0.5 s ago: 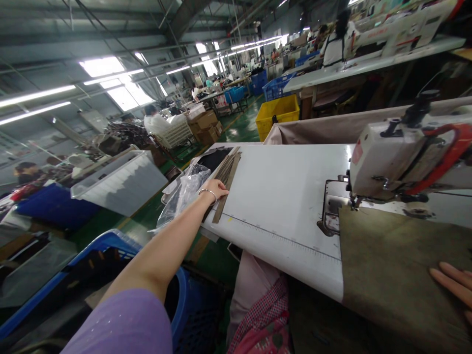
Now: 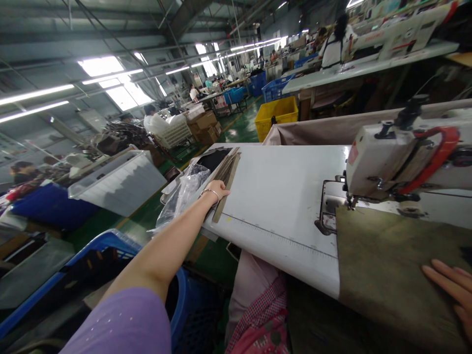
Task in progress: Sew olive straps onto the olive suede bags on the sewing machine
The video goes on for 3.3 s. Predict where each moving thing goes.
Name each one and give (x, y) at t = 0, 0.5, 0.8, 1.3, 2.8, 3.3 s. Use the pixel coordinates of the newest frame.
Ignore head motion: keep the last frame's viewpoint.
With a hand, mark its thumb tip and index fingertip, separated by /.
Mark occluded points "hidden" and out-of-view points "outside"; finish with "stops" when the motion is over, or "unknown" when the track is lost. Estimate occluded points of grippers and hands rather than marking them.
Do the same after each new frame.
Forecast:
olive suede bag with black lining: hidden (402, 286) (425, 307) (435, 310) (441, 302) (444, 305)
olive strap: (223, 179) (227, 169) (215, 237) (316, 277) (360, 279) (362, 279)
left hand: (228, 188)/(226, 187) (226, 186)/(225, 179) (222, 182)/(223, 165) (333, 225)/(342, 216) (347, 236)/(358, 226) (350, 231)/(361, 221)

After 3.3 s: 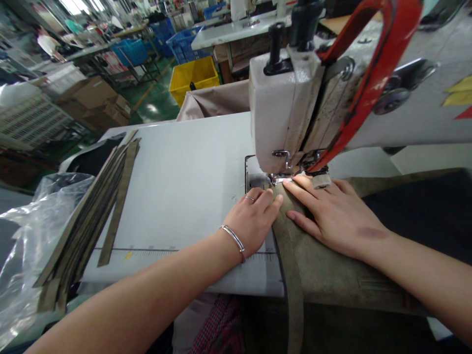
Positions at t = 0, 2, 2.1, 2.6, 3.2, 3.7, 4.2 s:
olive suede bag with black lining: (350, 265) (371, 287) (382, 306) (398, 295) (396, 304) (391, 305) (388, 313)
olive strap: (291, 270) (268, 328) (268, 328) (268, 328) (268, 328) outside (276, 270)
left hand: (274, 214)/(283, 198) (299, 348)/(308, 339) outside outside outside outside/(291, 346) (282, 278)/(275, 278)
right hand: (292, 214)/(286, 186) outside outside outside outside outside outside

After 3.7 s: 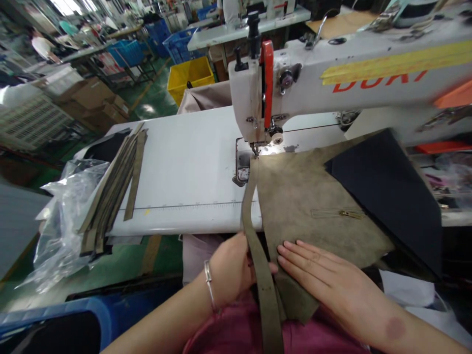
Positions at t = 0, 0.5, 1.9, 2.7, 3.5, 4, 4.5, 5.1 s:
olive suede bag with black lining: (324, 216) (321, 219) (313, 201) (301, 185) (299, 195) (276, 214) (271, 202) (271, 200)
olive strap: (260, 261) (256, 209) (264, 221) (262, 199) (251, 183) (251, 183) (251, 183) (254, 187)
left hand: (276, 264)/(265, 253) (258, 209)/(255, 214) (261, 218)/(270, 205) (257, 179)/(265, 173) (232, 253)/(228, 231) (194, 222)/(193, 218) (235, 171)/(232, 157) (248, 187)/(249, 188)
right hand: (314, 278)/(280, 262) (311, 284)/(279, 262) (308, 259)/(275, 247) (290, 216)/(269, 207) (284, 205)/(266, 195) (286, 204)/(267, 197) (274, 205)/(271, 210) (267, 212)/(260, 209)

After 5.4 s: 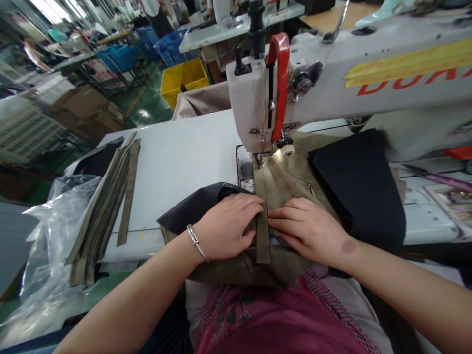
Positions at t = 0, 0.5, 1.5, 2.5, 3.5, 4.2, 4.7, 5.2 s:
olive suede bag with black lining: (280, 221) (280, 225) (279, 220) (272, 215) (247, 189) (246, 199) (263, 211) (258, 212)
olive strap: (262, 211) (255, 198) (260, 192) (261, 188) (258, 179) (260, 174) (263, 167) (263, 168)
left hand: (254, 229)/(265, 213) (262, 197)/(261, 209) (272, 207)/(263, 216) (261, 198)/(268, 193) (264, 202)/(261, 179) (256, 187)/(264, 179) (262, 177)/(262, 174) (262, 178)/(265, 175)
right hand: (278, 233)/(267, 225) (281, 236)/(270, 229) (284, 237)/(275, 233) (277, 207)/(275, 209) (275, 187)/(265, 186) (270, 183)/(262, 181) (270, 172)/(266, 173) (271, 171)/(267, 171)

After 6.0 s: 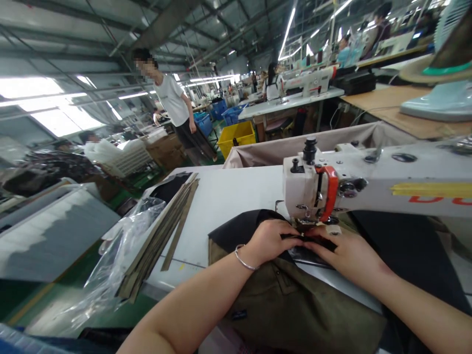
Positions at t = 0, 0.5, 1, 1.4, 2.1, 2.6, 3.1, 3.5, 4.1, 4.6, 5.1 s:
olive strap: (303, 238) (303, 234) (302, 234) (303, 234) (301, 237) (302, 245) (297, 230) (300, 231) (303, 250) (301, 241) (301, 239)
left hand: (305, 245)/(303, 239) (305, 244)/(304, 238) (301, 238)/(303, 238) (299, 242)/(301, 239) (300, 250)/(297, 250) (297, 247)/(301, 242) (302, 238)/(294, 242) (304, 236)/(293, 244) (299, 254)/(303, 252) (297, 244)/(301, 244) (297, 241)/(300, 241)
right hand: (309, 244)/(307, 237) (313, 241)/(307, 239) (312, 239)/(306, 238) (311, 241)/(306, 239) (311, 250)/(310, 254) (318, 261)/(307, 259) (318, 264)/(307, 261) (319, 266)/(307, 262) (320, 257)/(305, 253) (320, 250)/(304, 245) (319, 246)/(304, 240)

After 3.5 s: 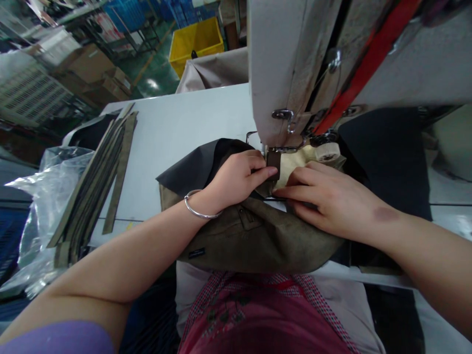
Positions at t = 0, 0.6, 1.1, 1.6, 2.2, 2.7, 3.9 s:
olive suede bag with black lining: (258, 221) (258, 225) (256, 218) (256, 215) (256, 219) (254, 219) (247, 216)
olive strap: (273, 165) (274, 187) (273, 177) (273, 176) stops
left hand: (278, 170)/(263, 182) (269, 192)/(275, 189) (268, 182)/(273, 181) (268, 178)/(272, 178) (268, 175)/(272, 175) (268, 174)/(274, 174) (249, 175)/(264, 178)
right hand: (290, 202)/(277, 199) (293, 192)/(277, 190) (294, 185)/(276, 181) (294, 180)/(276, 177) (296, 176)/(276, 173) (295, 176)/(275, 172) (281, 183)/(276, 173)

